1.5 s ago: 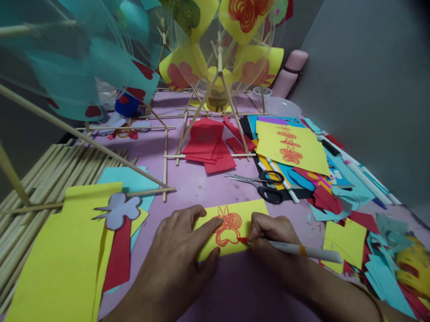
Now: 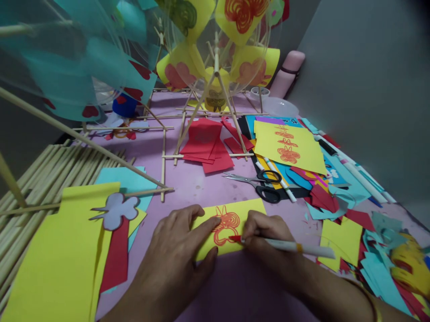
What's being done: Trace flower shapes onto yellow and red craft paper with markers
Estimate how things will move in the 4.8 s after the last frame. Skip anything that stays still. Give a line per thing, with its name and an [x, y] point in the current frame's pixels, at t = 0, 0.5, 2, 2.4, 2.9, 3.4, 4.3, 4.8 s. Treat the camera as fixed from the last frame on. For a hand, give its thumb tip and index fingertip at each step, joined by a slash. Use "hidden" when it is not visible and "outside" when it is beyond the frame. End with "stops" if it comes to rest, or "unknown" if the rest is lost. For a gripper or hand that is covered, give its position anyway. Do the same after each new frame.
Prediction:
white marker with red tip: [283, 245] [284, 246] [279, 254] [281, 252] [284, 251] [287, 252] [282, 254] [293, 247]
right hand: [252, 239]/[251, 243] [246, 235]/[253, 238] [244, 241]/[248, 250] [246, 241]/[252, 248] [249, 244]/[256, 249] [250, 243]/[258, 249] [246, 248]/[253, 252] [250, 240]/[257, 246]

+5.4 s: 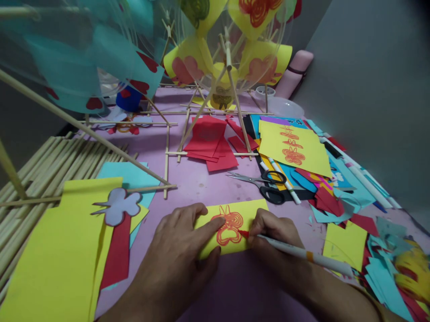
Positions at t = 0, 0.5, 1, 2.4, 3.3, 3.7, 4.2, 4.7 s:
white marker with red tip: [295, 251] [292, 251] [295, 252] [286, 259] [278, 260] [276, 262] [274, 265] [276, 266]
right hand: [255, 240]/[261, 247] [255, 240]/[262, 248] [258, 244]/[263, 250] [248, 242]/[255, 252] [244, 241]/[245, 253] [242, 244]/[246, 256] [242, 245]/[245, 261] [245, 253]/[249, 265]

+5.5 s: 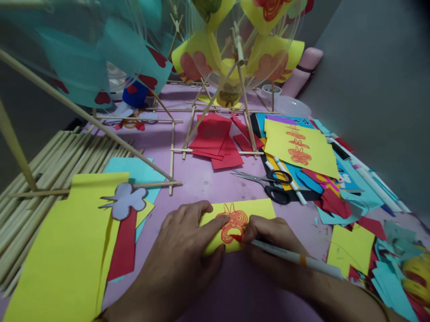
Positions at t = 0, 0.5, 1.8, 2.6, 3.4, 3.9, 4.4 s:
white marker with red tip: [286, 255] [300, 252] [296, 258] [297, 259] [288, 258] [286, 262] [284, 264]

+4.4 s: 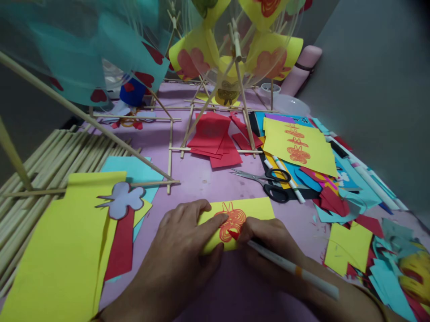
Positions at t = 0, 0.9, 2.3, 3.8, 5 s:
white marker with red tip: [282, 262] [282, 262] [288, 259] [286, 261] [292, 260]

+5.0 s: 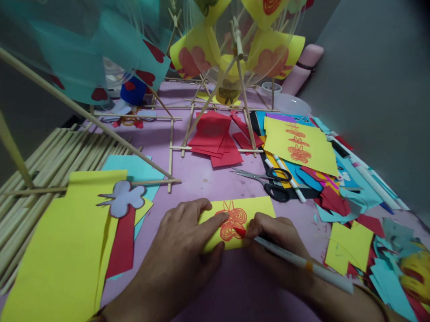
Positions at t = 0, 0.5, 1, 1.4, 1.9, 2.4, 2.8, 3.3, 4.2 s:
white marker with red tip: [293, 259] [289, 259] [293, 260] [288, 260] [298, 255] [301, 235] [297, 234] [298, 240] [302, 247]
left hand: [210, 240]/[229, 217] [208, 240]/[229, 217] [210, 240]/[230, 217] [209, 241]/[230, 217] [208, 240]/[229, 218] [209, 237]/[218, 207] [209, 238]/[218, 210] [210, 238]/[219, 211] [207, 238]/[215, 211]
right hand: [253, 240]/[259, 253] [253, 243]/[261, 253] [255, 243]/[260, 253] [251, 243]/[260, 255] [252, 239]/[260, 249] [255, 223]/[262, 224] stops

